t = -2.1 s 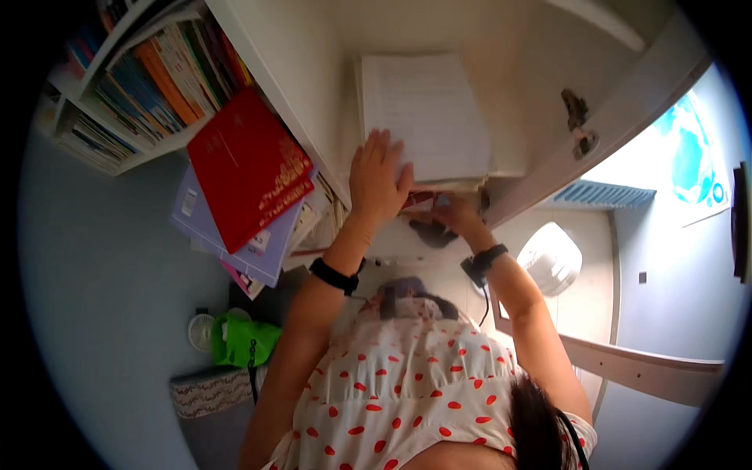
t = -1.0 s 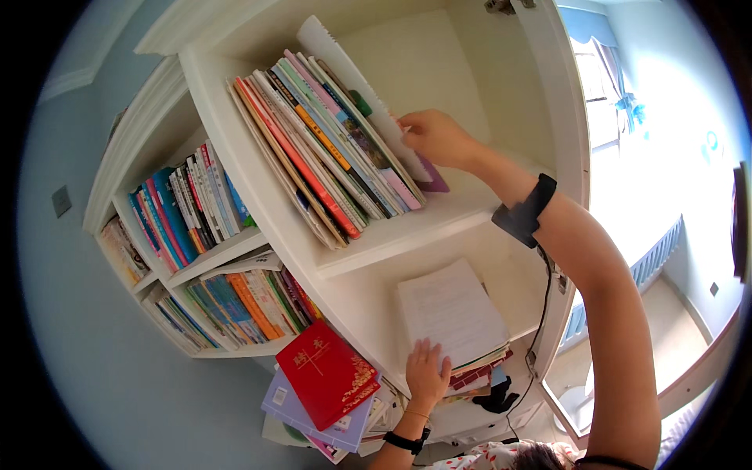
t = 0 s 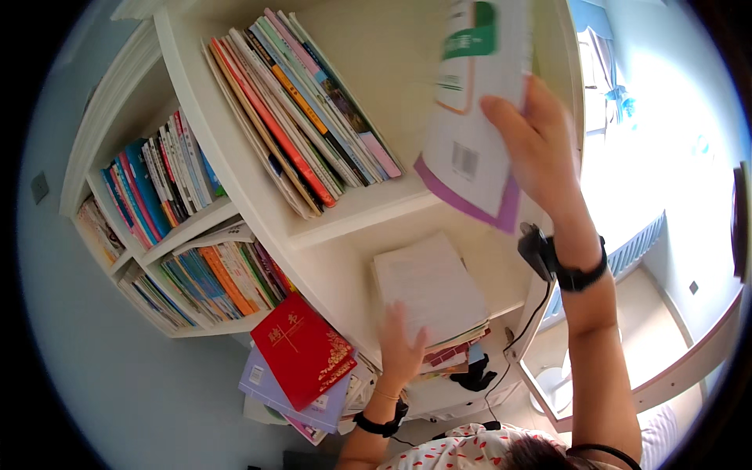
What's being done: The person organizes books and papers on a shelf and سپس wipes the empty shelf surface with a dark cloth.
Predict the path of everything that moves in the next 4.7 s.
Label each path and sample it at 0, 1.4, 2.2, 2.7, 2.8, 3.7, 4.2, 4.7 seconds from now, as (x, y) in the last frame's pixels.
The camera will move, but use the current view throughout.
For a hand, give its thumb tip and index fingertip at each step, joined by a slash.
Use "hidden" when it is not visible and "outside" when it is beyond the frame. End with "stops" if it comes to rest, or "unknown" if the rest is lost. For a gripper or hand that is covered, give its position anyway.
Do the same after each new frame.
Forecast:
green and yellow workbook bundle: (478, 100) (442, 337) (438, 290) (431, 289) (422, 287) (406, 296) stops
pale green booklet with papers: (347, 96) (347, 96) (347, 96) (347, 96) (347, 96) (357, 85) (395, 69) (558, 118)
left hand: (427, 330)/(404, 305) (416, 361)/(429, 350) (406, 302)/(404, 293) (403, 294)/(394, 283) (394, 286)/(394, 277) (425, 317)/(401, 299) (428, 316)/(404, 299) (432, 313)/(403, 274)
right hand: (493, 101)/(490, 96) (430, 374)/(434, 362) (481, 285)/(485, 276) (463, 280)/(468, 268) (451, 287)/(457, 266) (353, 87)/(360, 89) (409, 67)/(419, 64) (622, 126)/(611, 105)

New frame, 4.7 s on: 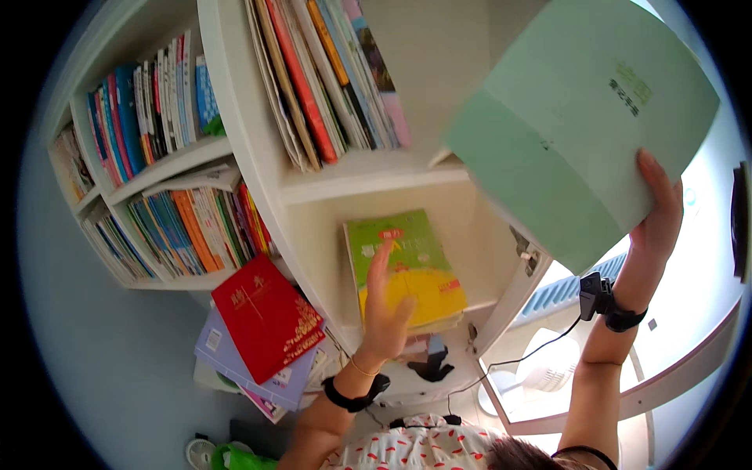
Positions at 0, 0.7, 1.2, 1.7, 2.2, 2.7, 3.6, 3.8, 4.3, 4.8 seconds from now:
pale green booklet with papers: (584, 129) (624, 226) (587, 291) (573, 295) (544, 290) (562, 264) (418, 332) (432, 341) (455, 348) (482, 382)
white booklet with three photos: (442, 156) (530, 117) (424, 329) (318, 349) (249, 307) (251, 313) stops
left hand: (416, 298)/(390, 252) (466, 153)/(461, 138) (379, 335)/(384, 334) (262, 389)/(246, 369) (262, 347)/(236, 325) (472, 399)/(458, 328) (370, 320)/(381, 302) (386, 323)/(402, 310) (410, 300)/(430, 281) (476, 323)/(468, 297)
right hand: (642, 154)/(632, 132) (649, 308)/(660, 282) (607, 353)/(616, 327) (604, 336)/(605, 309) (579, 326)/(578, 304) (572, 314)/(569, 298) (492, 313)/(489, 290) (480, 355)/(466, 345) (492, 377)/(489, 344) (505, 399)/(501, 378)

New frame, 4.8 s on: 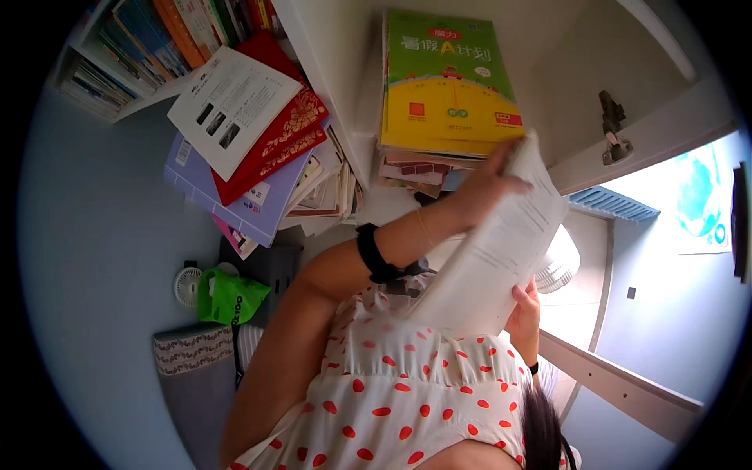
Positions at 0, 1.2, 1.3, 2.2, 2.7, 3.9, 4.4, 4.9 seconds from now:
pale green booklet with papers: (493, 253) (433, 172) (443, 176) hidden hidden hidden hidden hidden
blue-white and pink workbook bundle: hidden hidden hidden hidden hidden (458, 140) (437, 147) (501, 196)
left hand: (531, 185)/(527, 146) (397, 175)/(395, 168) (398, 191)/(396, 180) (461, 130)/(444, 99) (463, 131)/(446, 98) (502, 237)/(500, 194) (397, 159)/(412, 130) (443, 143)/(466, 146)
right hand: (514, 289)/(516, 259) (469, 192)/(464, 181) (463, 196)/(454, 182) unknown

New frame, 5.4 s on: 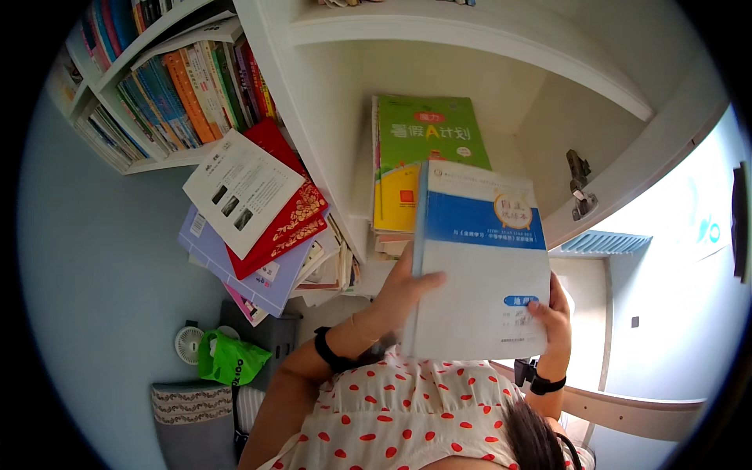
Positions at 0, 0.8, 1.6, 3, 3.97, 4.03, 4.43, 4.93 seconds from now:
blue-white and pink workbook bundle: (479, 258) (441, 154) stops
workbook bundle with key cover and orange-white back: hidden hidden hidden outside outside (613, 7) (640, 247) (512, 197)
left hand: (446, 274)/(438, 238) (407, 207)/(389, 179) (380, 186)/(374, 167) (410, 205)/(410, 193) (398, 206)/(397, 185) (405, 209)/(402, 183) (482, 370)/(515, 305) (490, 324)/(492, 264)
right hand: (530, 306)/(534, 266) (477, 184)/(480, 158) (479, 182)/(477, 169) outside unknown

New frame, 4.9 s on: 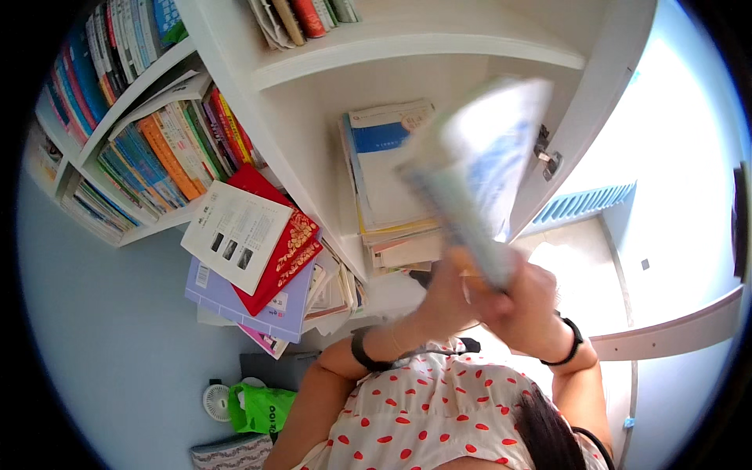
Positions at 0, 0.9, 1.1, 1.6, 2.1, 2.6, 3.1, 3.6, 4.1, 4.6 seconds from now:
workbook bundle with key cover and orange-white back: (479, 176) (431, 247) (444, 239) (422, 167) (408, 149) (403, 152) (403, 147) (407, 152) stops
left hand: (494, 294)/(479, 241) (363, 257)/(393, 223) (362, 234)/(401, 211) (372, 211)/(376, 192) (380, 194)/(352, 175) (385, 206)/(357, 185) (391, 213)/(366, 195) (387, 213)/(364, 198) (389, 216)/(365, 198) (388, 217)/(361, 192)
right hand: (479, 294)/(499, 246) (519, 249)/(505, 235) (530, 257)/(509, 239) (478, 177)/(467, 174) (454, 157)/(447, 159) (447, 147)/(445, 141) (457, 181)/(454, 141) outside outside outside

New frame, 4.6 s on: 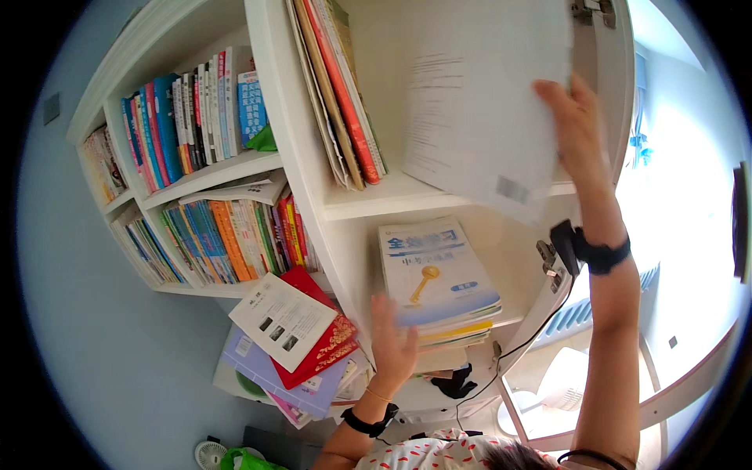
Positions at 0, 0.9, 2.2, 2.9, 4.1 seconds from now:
white magazine with red title: (484, 106) (418, 304) (392, 268) (432, 240) (432, 240)
orange textbook: hidden (466, 329) (444, 263) (430, 268) (560, 292)
green and white textbook bundle: hidden (433, 367) (398, 277) (390, 276) (390, 276)
left hand: (416, 325)/(395, 303) (485, 394)/(480, 366) (411, 313)/(394, 289) (419, 323)/(399, 300) (428, 328)/(420, 309)
right hand: (541, 81)/(536, 84) (468, 406)/(474, 375) (471, 258)/(469, 253) (463, 291)/(468, 258) (609, 345)/(605, 328)

